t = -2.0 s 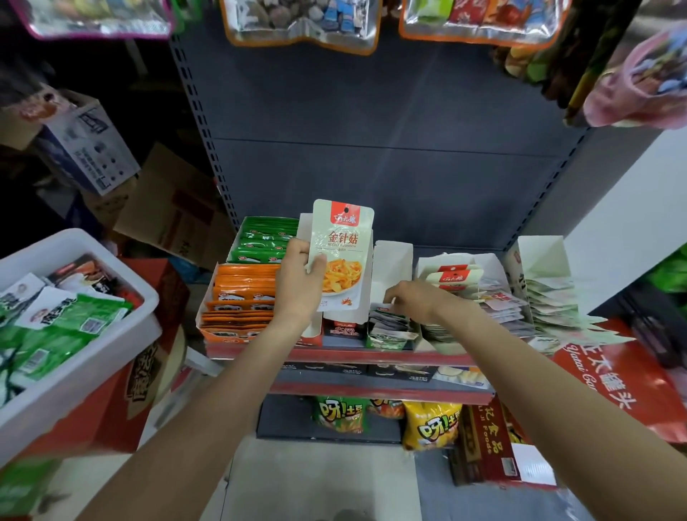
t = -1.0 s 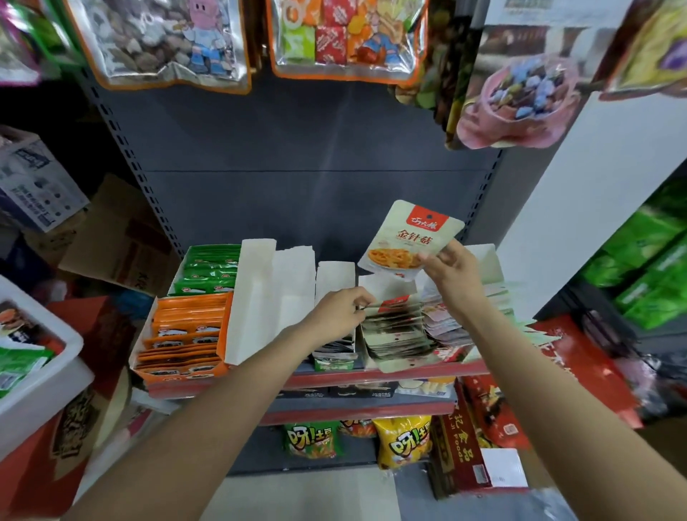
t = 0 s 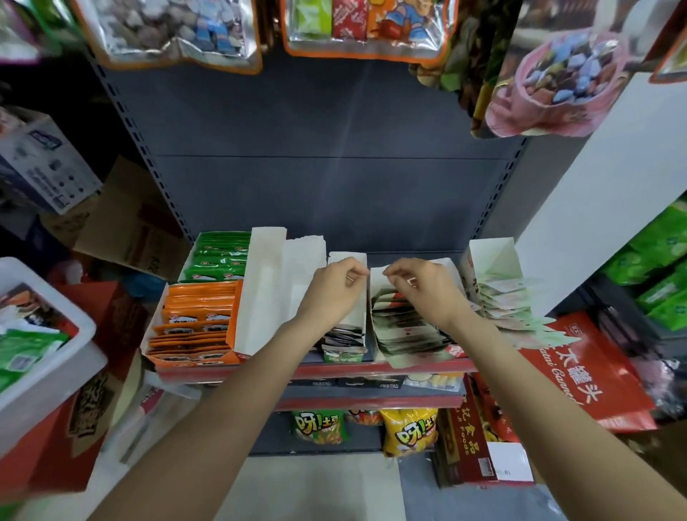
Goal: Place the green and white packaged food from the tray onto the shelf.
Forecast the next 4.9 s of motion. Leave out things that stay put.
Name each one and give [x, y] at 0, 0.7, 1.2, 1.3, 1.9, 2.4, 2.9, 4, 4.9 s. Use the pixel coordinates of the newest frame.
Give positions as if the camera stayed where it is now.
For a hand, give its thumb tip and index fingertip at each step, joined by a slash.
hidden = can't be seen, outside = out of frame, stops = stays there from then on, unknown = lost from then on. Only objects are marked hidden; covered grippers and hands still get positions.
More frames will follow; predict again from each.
bunch of green and white snack packets: hidden outside outside outside outside [49, 300] [319, 271] [337, 294] [334, 320]
left hand: [361, 274]/[370, 272] outside outside outside outside [61, 303]/[46, 294] [306, 278]/[303, 275] [328, 346]/[333, 323] [328, 349]/[322, 315]
right hand: [393, 275]/[386, 274] outside outside outside outside [94, 282]/[109, 279] [326, 264]/[322, 252] [346, 280]/[351, 289] [354, 308]/[342, 314]

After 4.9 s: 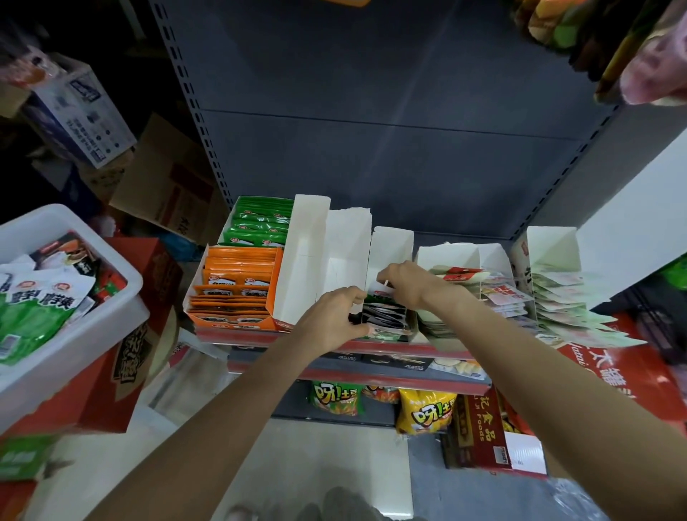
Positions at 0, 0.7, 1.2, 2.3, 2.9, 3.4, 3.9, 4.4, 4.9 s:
bunch of green and white snack packets: [39, 314] [39, 314] [39, 314] [24, 288] [216, 218] [349, 226] [389, 228] [393, 251] [386, 272]
left hand: [372, 325]/[366, 291] [234, 250]/[242, 239] outside outside [189, 218]/[205, 208] [328, 219]/[338, 213] [374, 228]/[378, 206] [383, 249]/[376, 241] [379, 257]/[382, 250]
right hand: [401, 287]/[390, 292] [298, 246]/[273, 236] [15, 302]/[40, 274] [8, 274]/[12, 267] [180, 231]/[185, 228] [359, 230]/[356, 222] [395, 243]/[400, 232] [402, 250]/[403, 246] [399, 252]/[391, 249]

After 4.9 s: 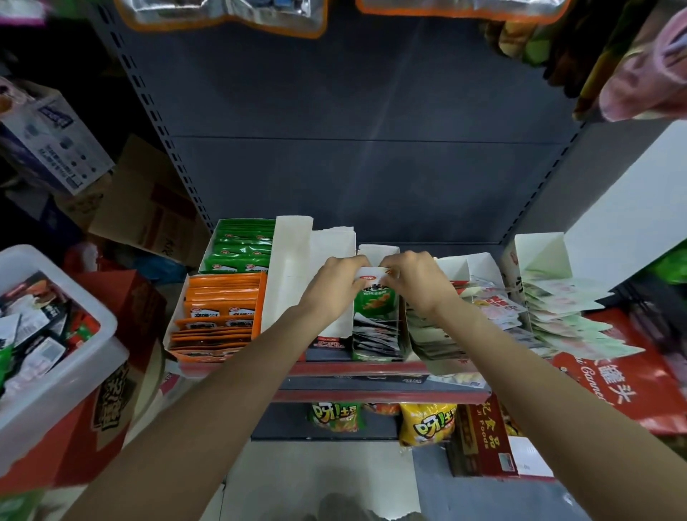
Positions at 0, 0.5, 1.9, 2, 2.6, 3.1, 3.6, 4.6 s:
bunch of green and white snack packets: hidden hidden outside outside outside [21, 337] [4, 338] [310, 256]
left hand: [366, 278]/[368, 270] [369, 318]/[369, 305] [191, 279]/[198, 271] [103, 296]/[111, 287] outside outside outside [271, 265]/[293, 254]
right hand: [386, 273]/[378, 269] [384, 286]/[382, 284] [237, 274]/[224, 267] [158, 294]/[144, 279] outside outside outside [268, 268]/[267, 267]

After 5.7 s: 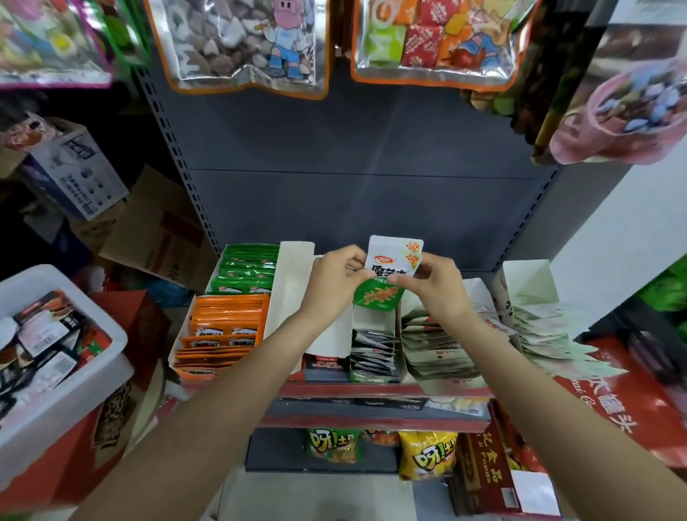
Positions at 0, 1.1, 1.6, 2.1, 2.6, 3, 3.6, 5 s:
bunch of green and white snack packets: [388, 273] [377, 312] [372, 319] hidden hidden hidden hidden hidden
bunch of green and white snack packets: hidden hidden hidden hidden hidden outside outside [328, 284]
left hand: [373, 269]/[368, 265] [361, 331]/[368, 327] [358, 326]/[363, 319] [307, 291]/[314, 285] outside outside outside [314, 281]/[313, 257]
right hand: [388, 278]/[389, 263] [386, 303]/[381, 296] [378, 321]/[375, 320] [345, 291]/[337, 291] [29, 361]/[30, 341] outside outside/[1, 345] [335, 279]/[337, 265]

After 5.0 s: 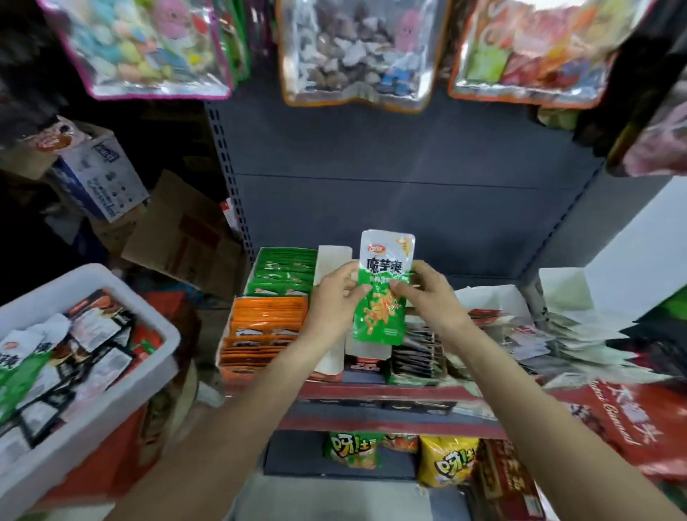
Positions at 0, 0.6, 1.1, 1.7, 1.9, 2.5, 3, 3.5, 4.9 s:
bunch of green and white snack packets: [383, 287] [442, 262] [434, 288] [419, 302] [422, 305] [422, 317] hidden hidden hidden
left hand: [369, 284]/[366, 261] [376, 311]/[395, 296] [419, 347]/[415, 320] [389, 332]/[400, 337] [392, 314]/[402, 323] [402, 318]/[407, 316] [394, 313]/[396, 301] [131, 322]/[135, 306] outside/[7, 367]
right hand: [390, 282]/[391, 269] [450, 253]/[463, 250] [438, 280]/[455, 280] [424, 299]/[441, 296] [424, 300]/[430, 307] [429, 307]/[419, 310] [413, 291]/[401, 289] [184, 322]/[178, 306] [35, 361]/[35, 355]

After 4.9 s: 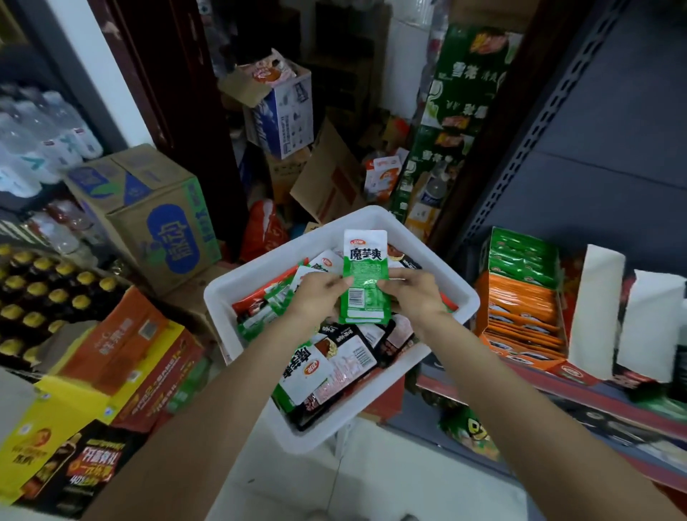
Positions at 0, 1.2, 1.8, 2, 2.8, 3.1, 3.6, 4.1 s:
bunch of green and white snack packets: [365, 276] outside outside outside outside hidden hidden hidden
left hand: [349, 282]/[354, 283] outside outside outside outside outside [397, 282]/[397, 277] [323, 322]/[308, 281]
right hand: [379, 285]/[375, 280] outside outside outside outside outside [440, 296]/[426, 290] [337, 290]/[347, 260]

